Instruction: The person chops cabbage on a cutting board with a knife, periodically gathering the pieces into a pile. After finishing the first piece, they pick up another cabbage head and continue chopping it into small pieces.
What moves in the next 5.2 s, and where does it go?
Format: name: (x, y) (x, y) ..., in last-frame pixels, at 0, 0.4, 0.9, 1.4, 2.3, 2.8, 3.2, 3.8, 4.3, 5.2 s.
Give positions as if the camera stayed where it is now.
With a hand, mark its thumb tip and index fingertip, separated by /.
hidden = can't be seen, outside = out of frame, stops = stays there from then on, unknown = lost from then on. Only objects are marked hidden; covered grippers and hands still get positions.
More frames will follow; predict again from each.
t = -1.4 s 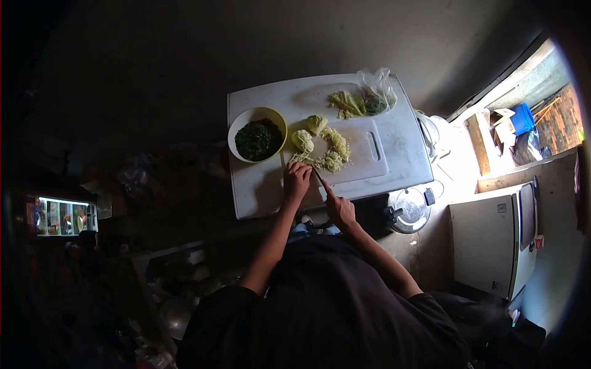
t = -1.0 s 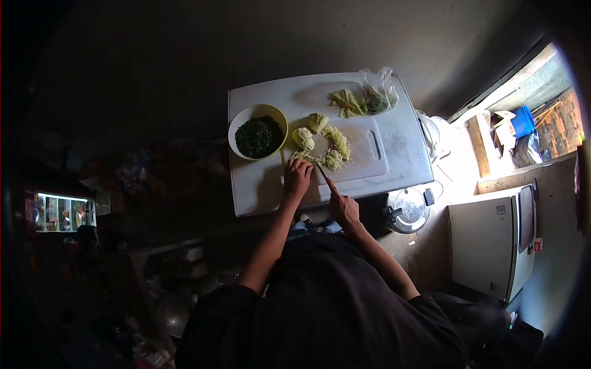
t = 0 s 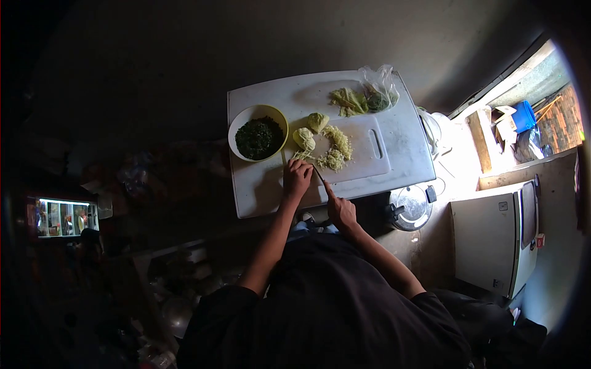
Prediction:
kitchen knife with black handle: (322, 180) (323, 180) (324, 180) (323, 182) (323, 181) (321, 179) (325, 179) (320, 180) (325, 178) (333, 174)
right hand: (331, 199)/(327, 178) (333, 198)/(328, 178) (333, 198)/(328, 178) (330, 199)/(326, 178) (331, 197)/(327, 178) (329, 198)/(323, 175) (333, 197)/(328, 177) (329, 198)/(324, 177) (334, 196)/(329, 175) (336, 185)/(338, 170)

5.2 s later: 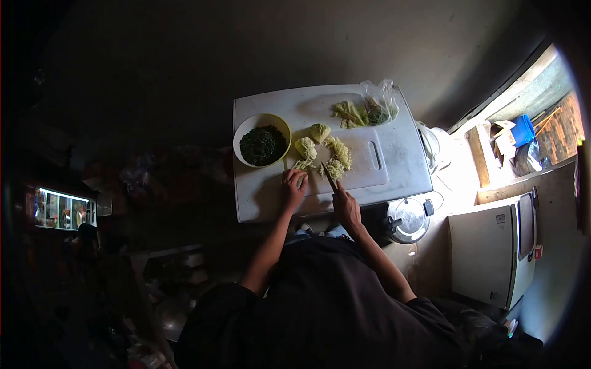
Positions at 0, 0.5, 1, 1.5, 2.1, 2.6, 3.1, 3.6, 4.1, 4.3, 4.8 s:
kitchen knife with black handle: (332, 183) (360, 169) stops
left hand: (306, 174)/(304, 172) (305, 172)/(302, 167) (304, 166)/(299, 158) (307, 167)/(306, 162) (296, 170)/(302, 161) (294, 170)/(303, 161) (297, 169)/(303, 164) stops
right hand: (336, 194)/(338, 179) (360, 175)/(364, 173) (361, 169)/(366, 166) (357, 166)/(361, 162) (318, 166)/(316, 160) (316, 164)/(314, 161) (313, 170)/(312, 158) (314, 166)/(313, 161) (317, 166)/(312, 165) (318, 163)/(312, 163) (316, 169)/(316, 169)

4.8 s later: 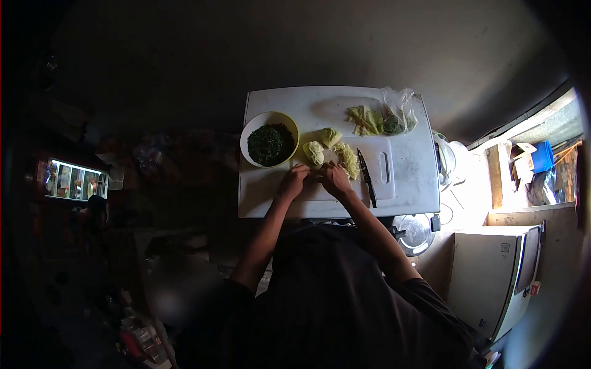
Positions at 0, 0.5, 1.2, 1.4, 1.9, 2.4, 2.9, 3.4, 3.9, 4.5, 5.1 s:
kitchen knife with black handle: (368, 177) (368, 177) (368, 177) (367, 177) (353, 177) (335, 193) stops
left hand: (304, 173)/(310, 171) (308, 177)/(311, 175) (316, 182)/(316, 180) stops
right hand: (323, 173)/(323, 173) (323, 178)/(321, 176) (369, 179)/(378, 171) (367, 181)/(374, 174) (351, 185)/(357, 180) (338, 202)/(342, 197) (340, 213)/(335, 193) stops

